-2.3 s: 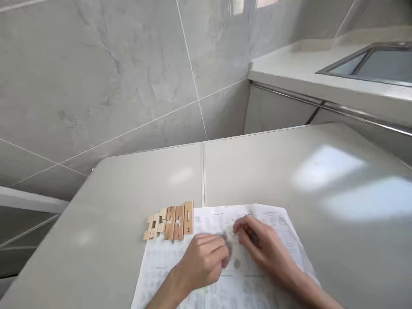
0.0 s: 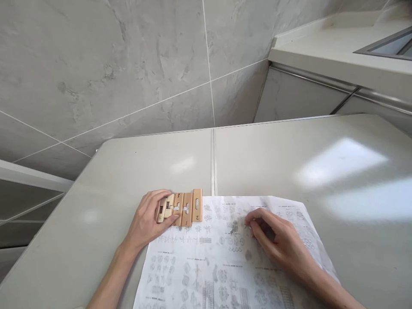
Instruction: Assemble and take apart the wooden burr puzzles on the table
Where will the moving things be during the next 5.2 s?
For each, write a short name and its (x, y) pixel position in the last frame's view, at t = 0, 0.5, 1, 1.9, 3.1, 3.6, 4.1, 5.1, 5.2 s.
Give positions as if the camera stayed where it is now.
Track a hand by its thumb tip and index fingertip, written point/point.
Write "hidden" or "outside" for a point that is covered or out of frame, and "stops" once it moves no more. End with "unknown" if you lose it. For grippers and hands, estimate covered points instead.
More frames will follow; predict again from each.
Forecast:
light notched wooden block: (161, 210) (161, 212) (160, 212) hidden (234, 235) (233, 225) (237, 237) (240, 250) (240, 250)
light notched wooden block: (167, 208) (168, 209) (167, 209) (226, 251) (273, 217) (258, 225) (246, 231) (245, 245) (245, 245)
light notched wooden block marked 2: (171, 205) (170, 207) (169, 207) (239, 255) (266, 236) (272, 228) (262, 229) (260, 239) (260, 239)
left hand: (176, 212)/(171, 194) (178, 213)/(170, 197) (179, 214)/(169, 200) (270, 297)/(251, 242) (248, 268)/(234, 216) (248, 252)/(236, 207) (254, 261)/(245, 216) (257, 285)/(249, 230) (256, 282)/(252, 229)
right hand: (254, 224)/(247, 228) (252, 224)/(248, 230) (253, 225)/(247, 230) (249, 272)/(226, 245) (270, 216)/(255, 221) (261, 225)/(256, 237) (251, 231)/(257, 242) (249, 250)/(262, 258) (249, 251)/(260, 257)

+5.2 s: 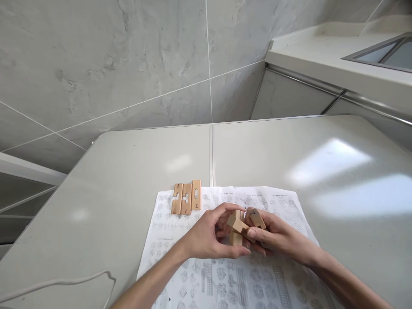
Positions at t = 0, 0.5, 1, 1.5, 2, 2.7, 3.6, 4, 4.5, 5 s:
light notched wooden block: (237, 232) (237, 226) (236, 225) (238, 218) (235, 214) (236, 215) (234, 222) (233, 223) (238, 222) (239, 223)
light notched wooden block: (241, 227) (238, 225) (238, 225) (238, 217) (237, 214) (232, 210) (234, 211) (232, 211) (233, 216) (235, 216)
light notched wooden block marked 2: (256, 220) (256, 218) (255, 218) (256, 215) (250, 211) (249, 214) (248, 214) (240, 217) (240, 220) (243, 220)
left hand: (251, 258)/(247, 214) (251, 255)/(245, 210) (248, 251)/(248, 208) (246, 235)/(243, 202) (242, 226)/(241, 202) (241, 218)/(239, 218) (230, 207)/(239, 203) (229, 208)/(233, 203) (251, 245)/(243, 203) (254, 250)/(245, 206)
right hand: (245, 230)/(255, 238) (248, 223)/(252, 240) (245, 224)/(252, 241) (245, 220)/(250, 237) (245, 217)/(244, 238) (242, 219)/(251, 238) (252, 216)/(249, 212) (249, 222)/(245, 216) (249, 223)/(242, 216) (251, 218)/(242, 210)

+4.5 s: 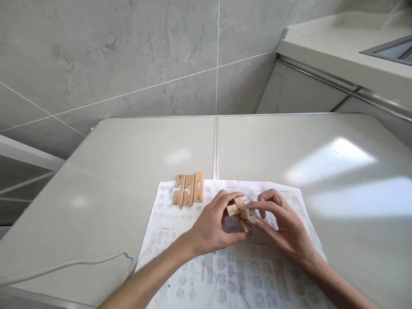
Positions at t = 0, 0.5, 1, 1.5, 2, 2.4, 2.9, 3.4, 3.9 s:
light notched wooden block: (241, 215) (243, 216) (245, 220) (246, 217) (282, 192) (295, 194) stops
light notched wooden block: (237, 209) (240, 208) (242, 211) (241, 218) (278, 194) (291, 196) (299, 198) stops
light notched wooden block marked 2: (245, 213) (248, 212) (246, 217) (250, 221) (280, 196) (293, 196) (296, 200) stops
left hand: (252, 238)/(246, 196) (256, 243)/(249, 199) (258, 250)/(255, 202) (253, 244)/(253, 196) (250, 226)/(243, 195) (248, 225)/(247, 203) (246, 224)/(250, 211) (208, 212)/(201, 181) (204, 209)/(199, 174)
right hand: (252, 216)/(246, 209) (255, 211)/(245, 203) (253, 215)/(252, 216) (253, 209)/(261, 231) (289, 193)/(299, 208) (304, 196)/(311, 210) (336, 201)/(337, 207) (240, 224)/(241, 227) (238, 220)/(239, 227)

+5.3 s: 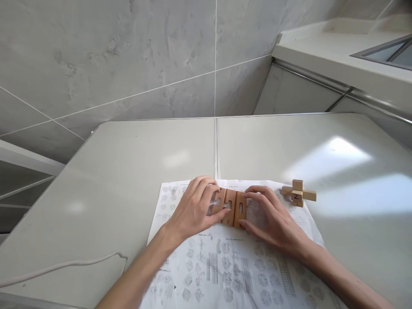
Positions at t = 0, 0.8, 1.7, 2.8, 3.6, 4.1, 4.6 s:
flat brown wooden slat with open notch: (217, 203) (215, 199) (236, 203) (242, 214) (252, 222) (235, 191) (226, 181)
flat brown wooden slat with oval slot: (241, 209) (245, 205) (260, 202) (247, 216) (241, 226) (227, 197) (221, 186)
left hand: (230, 210)/(222, 195) (215, 206)/(207, 205) (227, 201)/(221, 216) (232, 209)/(225, 222) (240, 217)/(240, 230) (223, 194)/(227, 204) (218, 186)/(220, 192)
right hand: (245, 217)/(242, 198) (243, 220)/(244, 194) (265, 225)/(265, 197) (248, 242)/(246, 204) (241, 255)/(241, 212) (240, 232)/(245, 191) (233, 224)/(231, 199)

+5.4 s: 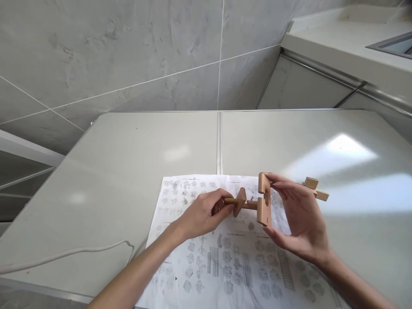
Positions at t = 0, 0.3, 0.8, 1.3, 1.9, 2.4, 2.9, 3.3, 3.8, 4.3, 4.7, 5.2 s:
flat brown wooden slat with open notch: (243, 203) (244, 209) (245, 213) (250, 215) (250, 214) (250, 214) (248, 209) (247, 202) (251, 204) (274, 183) (274, 178) (274, 176)
flat brown wooden slat with open notch: (265, 200) (256, 210) (255, 213) (248, 217) (248, 217) (248, 217) (249, 215) (245, 213) (247, 212) (272, 186) (274, 179) (274, 176)
flat brown wooden slat with oval slot: (239, 202) (243, 207) (246, 211) (250, 212) (251, 212) (253, 214) (253, 206) (248, 195) (247, 200) (269, 177) (270, 173) (270, 172)
left hand: (232, 206)/(234, 208) (235, 212)/(236, 212) (238, 215)/(236, 215) (235, 215)/(237, 216) (234, 215)/(236, 216) (231, 216)/(236, 217) (233, 213)/(233, 214) (233, 208)/(228, 210) (226, 198)/(231, 192) (215, 186)/(214, 185) stops
right hand: (261, 222)/(275, 187) (254, 232)/(265, 195) (254, 238)/(257, 200) (251, 238)/(247, 200) (253, 236)/(248, 203) (256, 234)/(250, 207) (257, 231)/(251, 199) (259, 223)/(261, 228) (255, 232)/(266, 260) (279, 201)/(277, 214) (281, 194)/(283, 203) (283, 191)/(289, 195)

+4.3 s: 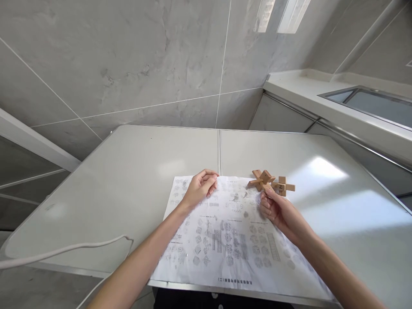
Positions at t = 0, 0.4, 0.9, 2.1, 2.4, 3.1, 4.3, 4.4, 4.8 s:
right hand: (265, 187)/(265, 200) (267, 184)/(269, 192) (268, 183)/(273, 187) (260, 182)/(265, 187) (238, 191)/(241, 201) (239, 202)/(239, 206) (245, 198)/(241, 202) stops

